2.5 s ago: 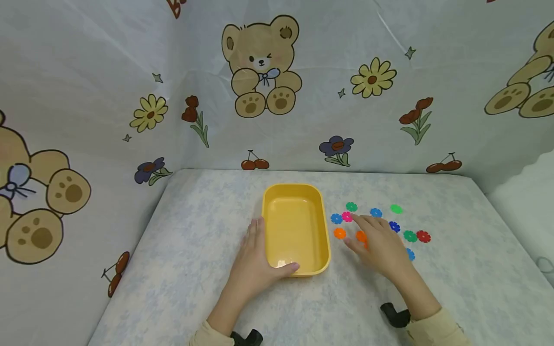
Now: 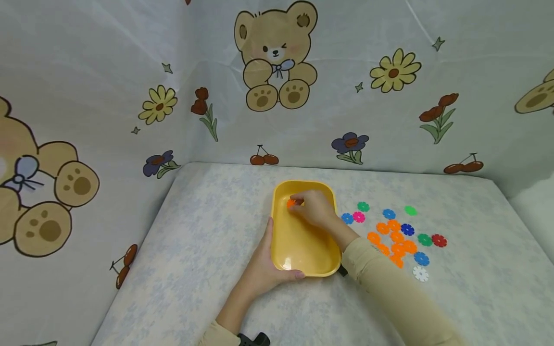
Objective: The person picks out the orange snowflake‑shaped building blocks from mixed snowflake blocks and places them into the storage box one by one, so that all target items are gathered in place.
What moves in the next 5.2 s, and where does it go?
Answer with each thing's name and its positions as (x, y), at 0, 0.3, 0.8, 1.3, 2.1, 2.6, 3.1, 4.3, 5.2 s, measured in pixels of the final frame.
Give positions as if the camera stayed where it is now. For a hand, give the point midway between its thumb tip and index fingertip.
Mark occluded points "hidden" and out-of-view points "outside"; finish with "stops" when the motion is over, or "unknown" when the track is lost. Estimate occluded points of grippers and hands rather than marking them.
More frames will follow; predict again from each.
orange snowflake block: (373, 238) (373, 238) (373, 238) (373, 238) (373, 238) (374, 237) (368, 228) (287, 219) (286, 219)
right hand: (293, 204) (293, 205) (292, 209) (319, 192) (378, 240) (378, 241) (371, 226) (288, 219) (291, 225)

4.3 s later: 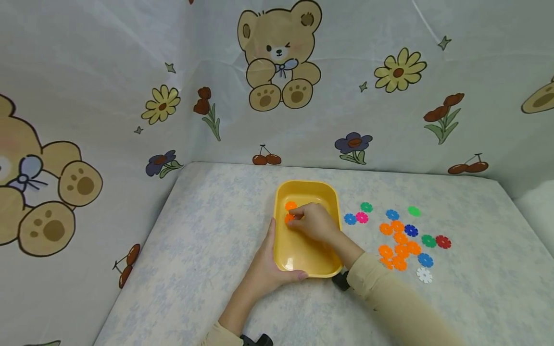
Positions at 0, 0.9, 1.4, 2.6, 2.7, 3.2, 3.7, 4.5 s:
orange snowflake block: (386, 229) (386, 229) (386, 229) (387, 231) (386, 231) (387, 232) (376, 217) (296, 225)
right hand: (291, 220) (294, 226) (305, 211) (392, 235) (392, 235) (391, 235) (379, 217) (298, 229)

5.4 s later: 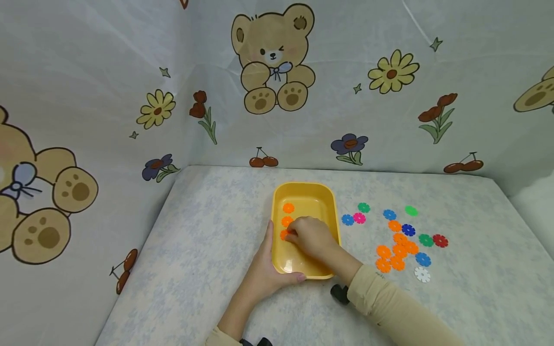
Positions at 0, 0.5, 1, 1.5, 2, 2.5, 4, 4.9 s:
orange snowflake block: (383, 251) (383, 251) (383, 251) (383, 251) (382, 251) (376, 238) (285, 248) (286, 249)
right hand: (290, 239) (302, 224) (372, 231) (389, 255) (386, 255) (378, 239) (288, 253) (300, 238)

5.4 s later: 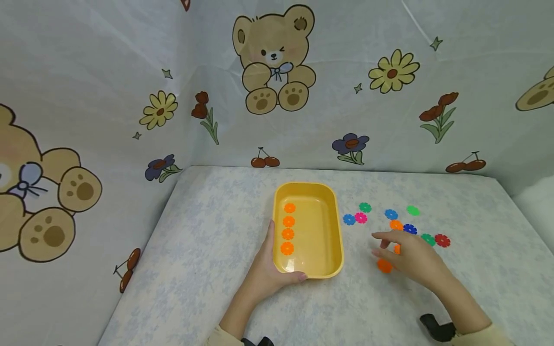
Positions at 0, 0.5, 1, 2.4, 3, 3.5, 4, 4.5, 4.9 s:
orange snowflake block: (384, 265) (384, 265) (385, 264) (321, 236) (290, 263) stops
right hand: (375, 248) (384, 269) (386, 271) (323, 240) (293, 267) (292, 267) (318, 227) (394, 223) (401, 233)

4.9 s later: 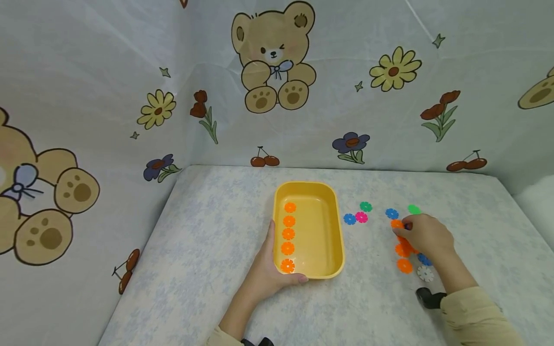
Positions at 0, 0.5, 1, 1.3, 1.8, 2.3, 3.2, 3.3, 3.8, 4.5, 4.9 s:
orange snowflake block: (396, 225) (396, 224) (382, 213) (351, 201) (312, 201) stops
right hand: (402, 233) (402, 227) (386, 213) (355, 202) (315, 204) (311, 210) (314, 199) (324, 195) (400, 223) (408, 242) (403, 239)

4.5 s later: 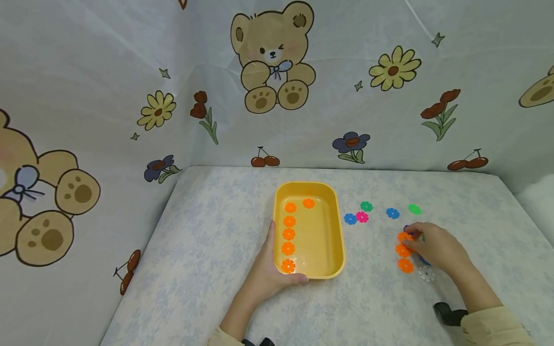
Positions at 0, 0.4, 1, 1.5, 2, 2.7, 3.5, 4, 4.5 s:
orange snowflake block: (404, 237) (402, 236) (344, 208) (311, 210) (307, 216) stops
right hand: (408, 241) (404, 239) (347, 209) (315, 212) (311, 222) (313, 217) (393, 225) (416, 254) (411, 256)

